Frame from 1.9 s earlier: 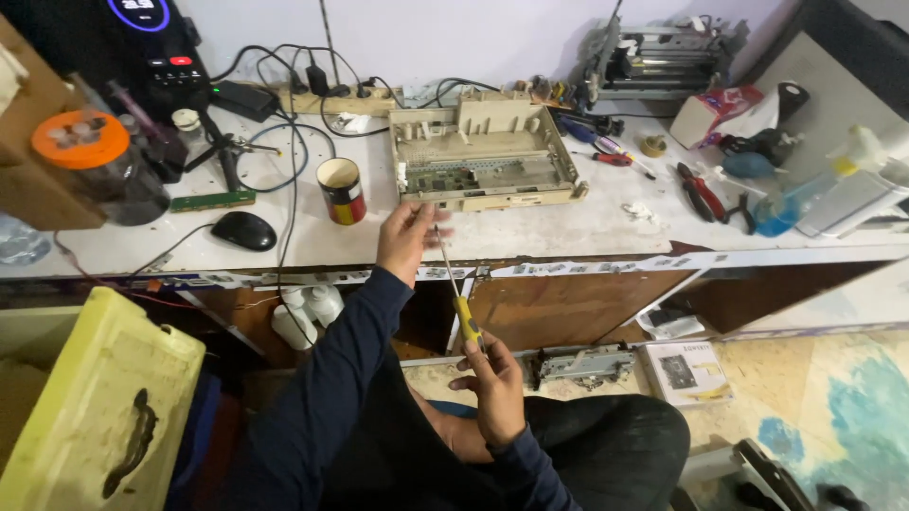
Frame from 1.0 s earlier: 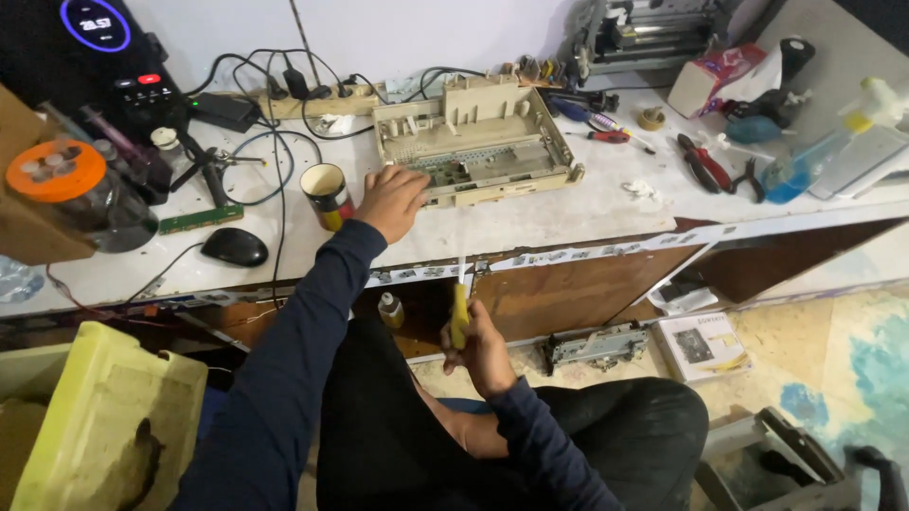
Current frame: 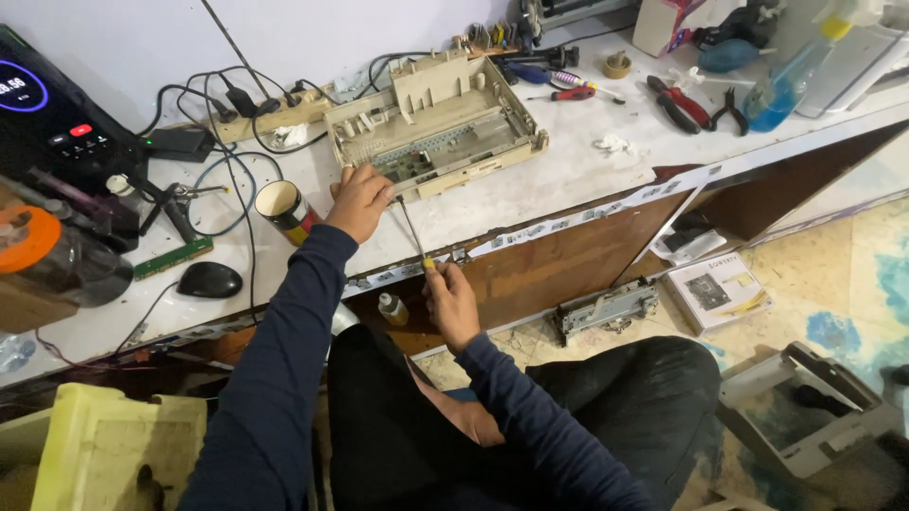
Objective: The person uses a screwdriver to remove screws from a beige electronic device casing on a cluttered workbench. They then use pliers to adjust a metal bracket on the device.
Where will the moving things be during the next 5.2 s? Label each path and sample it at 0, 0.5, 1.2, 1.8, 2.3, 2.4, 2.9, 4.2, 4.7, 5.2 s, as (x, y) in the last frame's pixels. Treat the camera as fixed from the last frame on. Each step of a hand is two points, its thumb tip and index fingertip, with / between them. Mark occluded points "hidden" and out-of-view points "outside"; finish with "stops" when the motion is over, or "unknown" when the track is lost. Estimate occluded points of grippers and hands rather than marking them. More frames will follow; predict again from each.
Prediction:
yellow-handled screwdriver: (426, 261) (427, 259) (422, 255) (421, 258) (446, 265) (445, 274) (455, 295) (439, 318) stops
beige electronic device casing: (433, 129) (435, 128) (433, 129) (432, 130) (425, 138) (424, 145) (422, 157) (441, 170) stops
left hand: (392, 184)/(390, 192) (391, 184)/(392, 192) (393, 183)/(393, 193) (396, 187)/(393, 195) (405, 201)/(400, 217) (404, 202)/(401, 217) (406, 219)/(398, 236) (403, 241)/(407, 244) (400, 237)/(400, 246) (381, 230)/(390, 221)
right hand: (431, 268)/(424, 276) (431, 266)/(424, 275) (418, 263)/(424, 266) (424, 267)/(416, 277) (454, 276)/(450, 284) (450, 282)/(450, 283) (470, 293)/(461, 294) (455, 332)/(432, 327) (451, 329)/(424, 326) (454, 325)/(433, 323)

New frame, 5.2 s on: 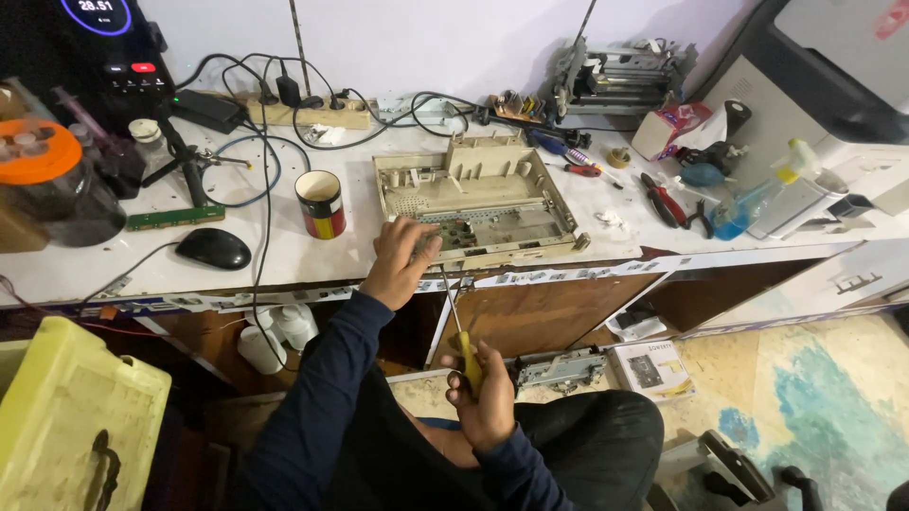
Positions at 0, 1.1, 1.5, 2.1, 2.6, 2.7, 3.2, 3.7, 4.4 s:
yellow-handled screwdriver: (463, 336) (449, 337) (452, 336) (453, 325) (461, 321) (464, 321) (469, 328) (482, 342) (524, 332)
left hand: (437, 243)/(436, 237) (456, 288)/(442, 302) (447, 286)/(454, 293) (445, 275)/(456, 281) (432, 264)/(454, 266) (432, 264)/(454, 266) (433, 263)/(455, 264) (438, 265)/(448, 268) (324, 180)/(318, 156)
right hand: (481, 345)/(457, 341) (455, 361)/(453, 358) (461, 354)/(440, 352) (464, 338)/(450, 342) (469, 332)/(463, 336) (471, 333)/(465, 336) (477, 339)/(470, 340) (493, 351)/(482, 356) (534, 343)/(527, 346)

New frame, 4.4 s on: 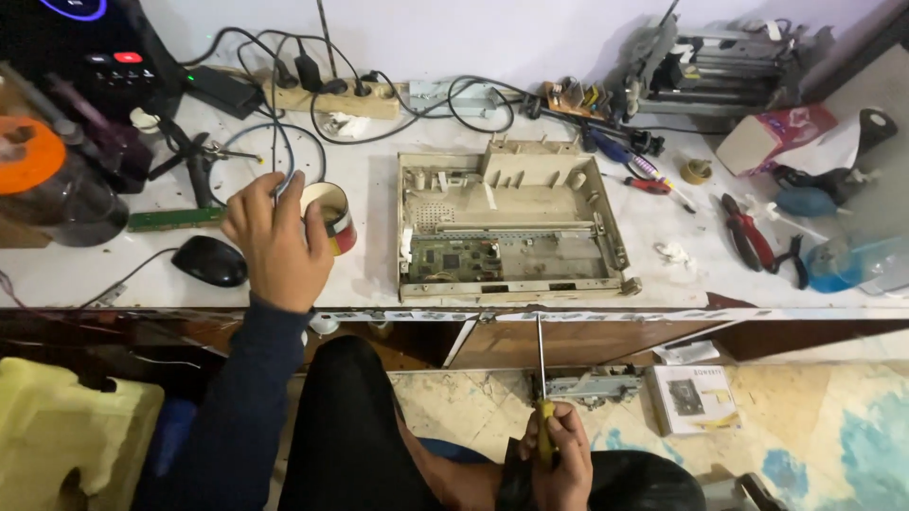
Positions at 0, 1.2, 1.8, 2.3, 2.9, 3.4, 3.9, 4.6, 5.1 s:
yellow-handled screwdriver: (544, 402) (475, 391) (451, 380) (440, 385) (440, 386) (436, 378) (436, 387) stops
left hand: (319, 214)/(312, 185) (430, 297)/(446, 270) (429, 302)/(446, 273) (425, 299)/(456, 271) (427, 308)/(454, 282) (425, 307)/(452, 282) (425, 311)/(453, 284) (425, 315)/(452, 279) (418, 314)/(454, 278)
right hand: (554, 420)/(545, 419) (477, 406)/(471, 411) (455, 393)/(445, 406) (444, 398)/(425, 394) (444, 405)/(424, 393) (437, 388)/(430, 394) (440, 396)/(419, 395) (429, 402)/(441, 401) (428, 404)/(443, 398)

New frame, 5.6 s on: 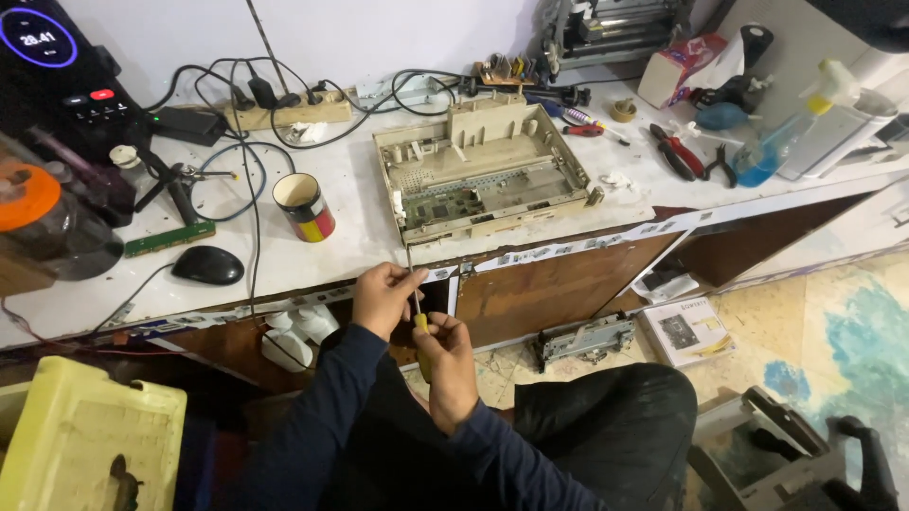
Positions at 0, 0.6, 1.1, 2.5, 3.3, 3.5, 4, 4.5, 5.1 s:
left hand: (426, 271)/(411, 287) (425, 269)/(416, 287) (427, 270)/(421, 286) (409, 271)/(427, 277) (378, 249)/(380, 283) (396, 265)/(393, 271) (425, 277)/(417, 294) stops
right hand: (424, 329)/(432, 319) (416, 334)/(424, 331) (419, 338)/(427, 334) (427, 344)/(431, 340) (454, 345)/(439, 350) (450, 338)/(434, 340) (441, 335)/(428, 340) stops

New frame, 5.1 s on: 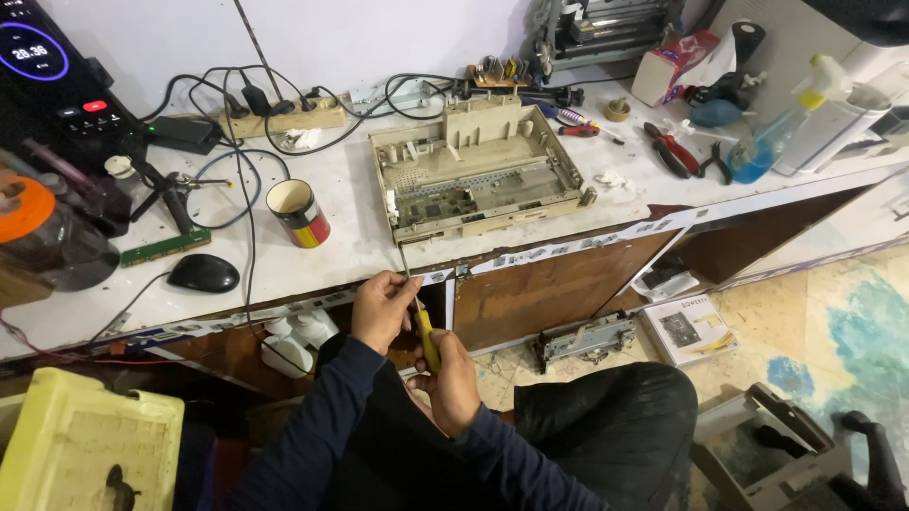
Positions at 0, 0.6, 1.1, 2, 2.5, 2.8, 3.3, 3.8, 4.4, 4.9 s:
yellow-handled screwdriver: (422, 312) (418, 313) (419, 316) (427, 318) (425, 315) (426, 318) (426, 319) (426, 320) (428, 324) (413, 329)
left hand: (420, 278)/(413, 295) (409, 273)/(420, 286) (408, 275)/(422, 282) (395, 254)/(393, 233) (396, 249)/(397, 229) (389, 250)/(389, 243) (394, 251)/(394, 239) (394, 251)/(394, 238) (374, 252)/(372, 237) (387, 249)/(384, 255)
right hand: (438, 337)/(422, 341) (437, 331)/(408, 335) (418, 342)/(424, 336) (434, 344)/(430, 341) (435, 339)/(427, 337) (435, 339)/(428, 341) (435, 342)/(428, 343) (434, 343)/(427, 343) (438, 346)/(433, 351) (423, 349)/(416, 350)

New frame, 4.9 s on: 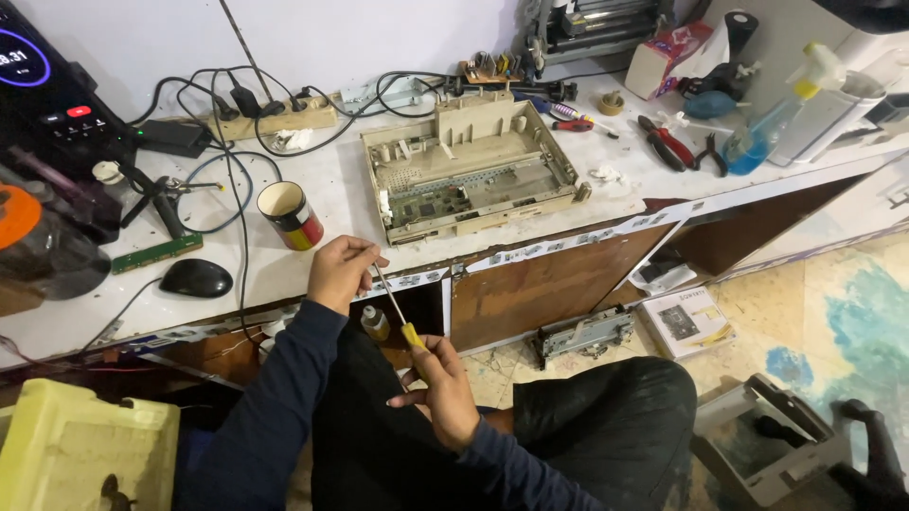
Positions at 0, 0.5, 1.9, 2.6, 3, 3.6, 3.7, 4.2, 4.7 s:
yellow-handled screwdriver: (406, 326) (425, 341) (445, 319) hidden hidden (455, 337) (457, 349) (454, 350) (459, 345)
left hand: (379, 247)/(376, 253) (279, 190)/(276, 179) (395, 223)/(392, 201) (414, 218)/(405, 227) (404, 228)/(410, 224) (416, 208)/(404, 212) (416, 206)/(402, 212) (419, 205)/(408, 211) (430, 222)/(417, 207)
right hand: (416, 346)/(410, 348) (436, 363)/(433, 363) (430, 326)/(466, 322) unknown

